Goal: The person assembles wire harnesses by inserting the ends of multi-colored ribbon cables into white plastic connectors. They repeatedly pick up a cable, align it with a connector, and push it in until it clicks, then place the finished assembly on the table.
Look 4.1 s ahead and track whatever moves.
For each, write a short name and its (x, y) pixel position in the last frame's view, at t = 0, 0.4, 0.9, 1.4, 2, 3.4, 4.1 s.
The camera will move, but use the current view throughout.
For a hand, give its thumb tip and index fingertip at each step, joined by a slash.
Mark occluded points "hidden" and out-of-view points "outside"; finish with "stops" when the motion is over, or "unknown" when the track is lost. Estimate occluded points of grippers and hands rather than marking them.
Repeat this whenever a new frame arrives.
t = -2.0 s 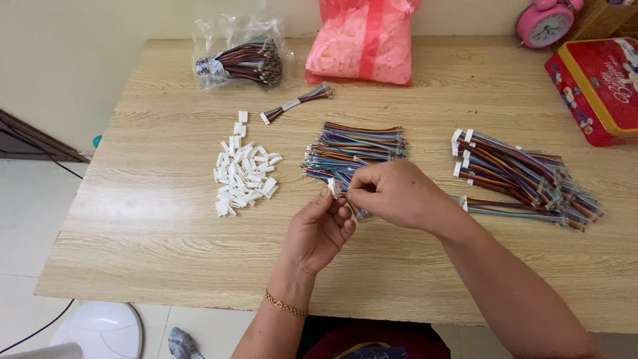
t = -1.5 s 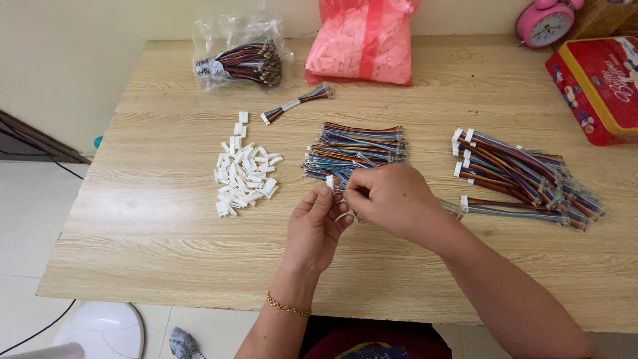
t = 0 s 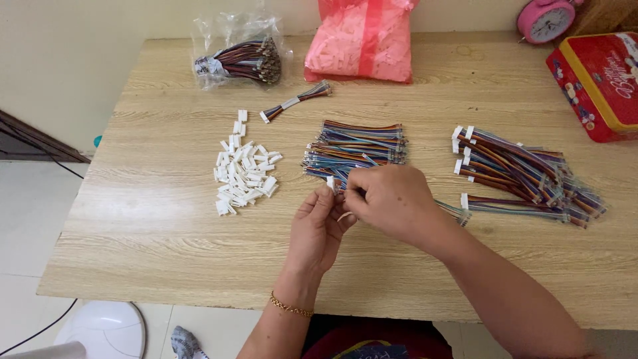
multi-colored ribbon cable: (401, 202) (394, 200) (394, 200) (375, 206) (378, 201) (372, 207) (370, 204)
left hand: (323, 189)/(335, 191) (322, 188)/(334, 191) (322, 188)/(334, 190) (323, 193)/(323, 175) (333, 199)/(337, 182) (326, 206)/(333, 198) (331, 206)/(336, 203)
right hand: (349, 197)/(354, 197) (348, 192)/(355, 194) (349, 193)/(354, 192) (352, 188)/(349, 195) (352, 191)/(354, 200) (344, 199)/(342, 203) (343, 207)/(340, 207)

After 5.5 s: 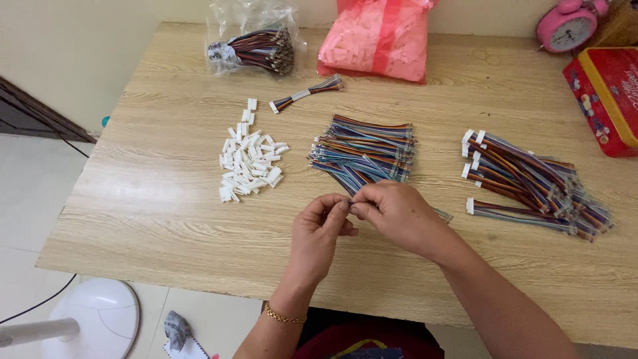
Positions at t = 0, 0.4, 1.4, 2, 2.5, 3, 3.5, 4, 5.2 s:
white plastic connector: hidden (338, 212) hidden hidden (340, 205) (349, 213) (351, 213) hidden (332, 203)
multi-colored ribbon cable: (397, 207) (395, 207) (390, 210) (388, 207) (380, 217) (393, 231) (388, 231) (381, 213) (391, 216)
left hand: (343, 204)/(349, 202) (342, 203)/(348, 201) (340, 204)/(346, 203) (341, 205)/(347, 201) (328, 204)/(338, 196) (343, 218)/(347, 200) (344, 219)/(350, 212) (344, 218)/(347, 192) (322, 204)/(330, 189)
right hand: (354, 208)/(358, 207) (351, 207)/(356, 204) (352, 208)/(352, 206) (355, 205)/(354, 205) (357, 202)/(356, 207) (369, 207)/(366, 208) (362, 212)/(359, 215) (357, 210)/(353, 212) (347, 215)/(351, 219)

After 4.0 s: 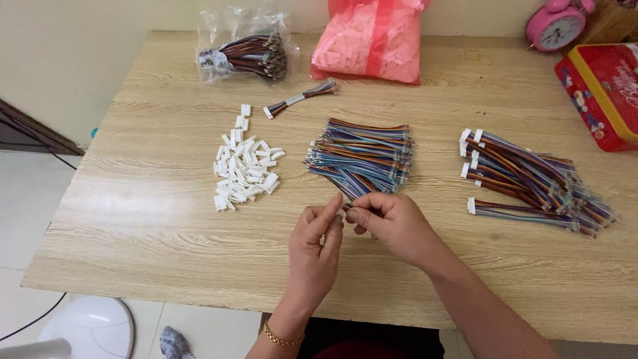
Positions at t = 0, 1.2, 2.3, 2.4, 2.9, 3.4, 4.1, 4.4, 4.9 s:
multi-colored ribbon cable: (377, 214) (387, 217) (396, 217) stops
left hand: (340, 222)/(343, 195) (318, 208)/(326, 193) (323, 212)/(327, 198) (323, 212)/(327, 197) (323, 211)/(328, 196) (322, 212)/(327, 197) (326, 215)/(330, 200) (323, 213)/(328, 199) (323, 211)/(326, 198)

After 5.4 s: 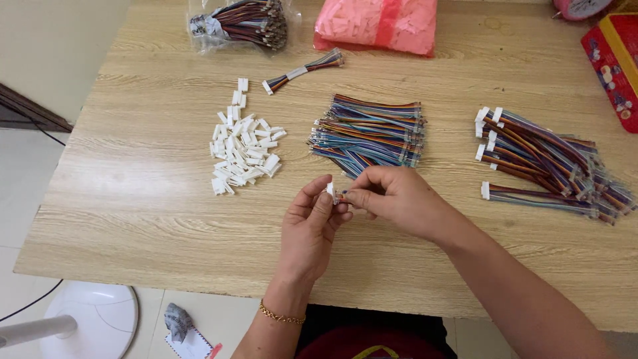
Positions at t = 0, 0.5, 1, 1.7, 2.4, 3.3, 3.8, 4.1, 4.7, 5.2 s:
multi-colored ribbon cable: (399, 201) (403, 203) (408, 203) (412, 208) (413, 208) (411, 207) (402, 200) (404, 193) (402, 199) (400, 201)
left hand: (326, 194)/(330, 178) (331, 197)/(333, 180) (329, 197)/(333, 181) (331, 198)/(334, 181) (331, 197)/(335, 182) (335, 200)/(336, 184) (332, 196)/(332, 181) (337, 200)/(339, 184) (339, 199)/(342, 186) (333, 198)/(338, 187)
right hand: (352, 194)/(352, 199) (352, 202)/(356, 203) (351, 205)/(359, 204) (352, 205)/(361, 203) (351, 203)/(362, 201) (350, 205)/(359, 204) (354, 208)/(360, 207) (357, 205)/(365, 202) (357, 207)/(362, 202) (352, 210)/(361, 210)

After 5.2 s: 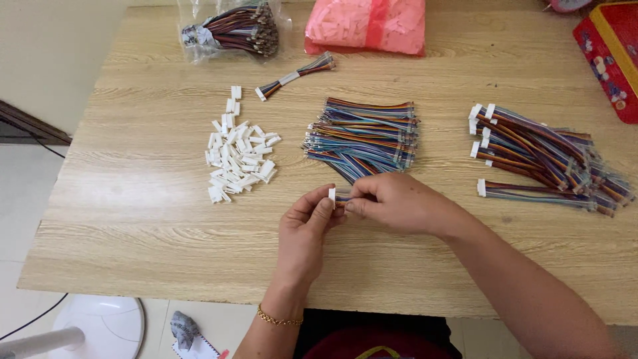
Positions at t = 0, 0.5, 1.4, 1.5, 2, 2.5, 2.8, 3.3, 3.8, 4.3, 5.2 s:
white plastic connector: (332, 196) (331, 197) (331, 196) (331, 194) (327, 192) (315, 191) (289, 186) (300, 193) (285, 196) hidden hidden
multi-colored ribbon cable: (395, 200) (394, 202) (391, 196) (390, 197) (388, 195) (370, 194) (349, 190) (357, 176) (335, 183) (342, 186) (340, 192)
left hand: (328, 200)/(333, 189) (327, 202)/(331, 190) (326, 199)/(331, 187) (326, 199)/(331, 188) (321, 196)/(326, 184) (309, 195)/(314, 182) (286, 193)/(287, 175) (295, 191)/(300, 178) (352, 190)/(354, 179) (321, 176)/(329, 175) (330, 184)/(341, 185)
right hand: (348, 211)/(357, 211) (347, 207)/(352, 212) (343, 210)/(350, 206) (342, 212)/(350, 208) (339, 205)/(346, 200) (346, 197)/(352, 185) (371, 187)/(372, 190) (376, 164)/(375, 171) (357, 182)/(355, 187) (366, 183)/(366, 188) (362, 188)/(365, 191)

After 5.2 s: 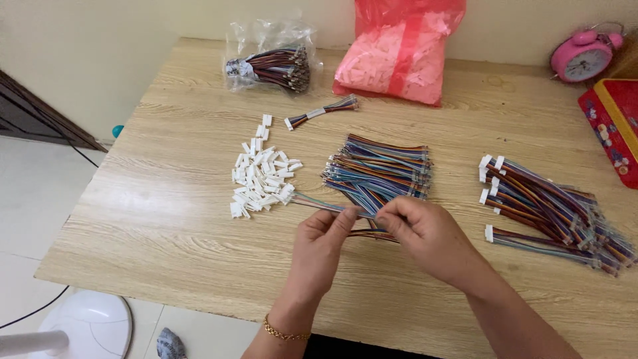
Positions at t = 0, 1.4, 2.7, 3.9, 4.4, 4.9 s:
multi-colored ribbon cable: (359, 220) (374, 232) (384, 240) (402, 237) (403, 237) (412, 240)
left hand: (350, 212)/(359, 214) (354, 216)/(361, 215) (358, 220)/(365, 223) (344, 224)/(352, 228) stops
right hand: (381, 219)/(382, 223) (377, 224)/(380, 226) (373, 226)/(375, 228) stops

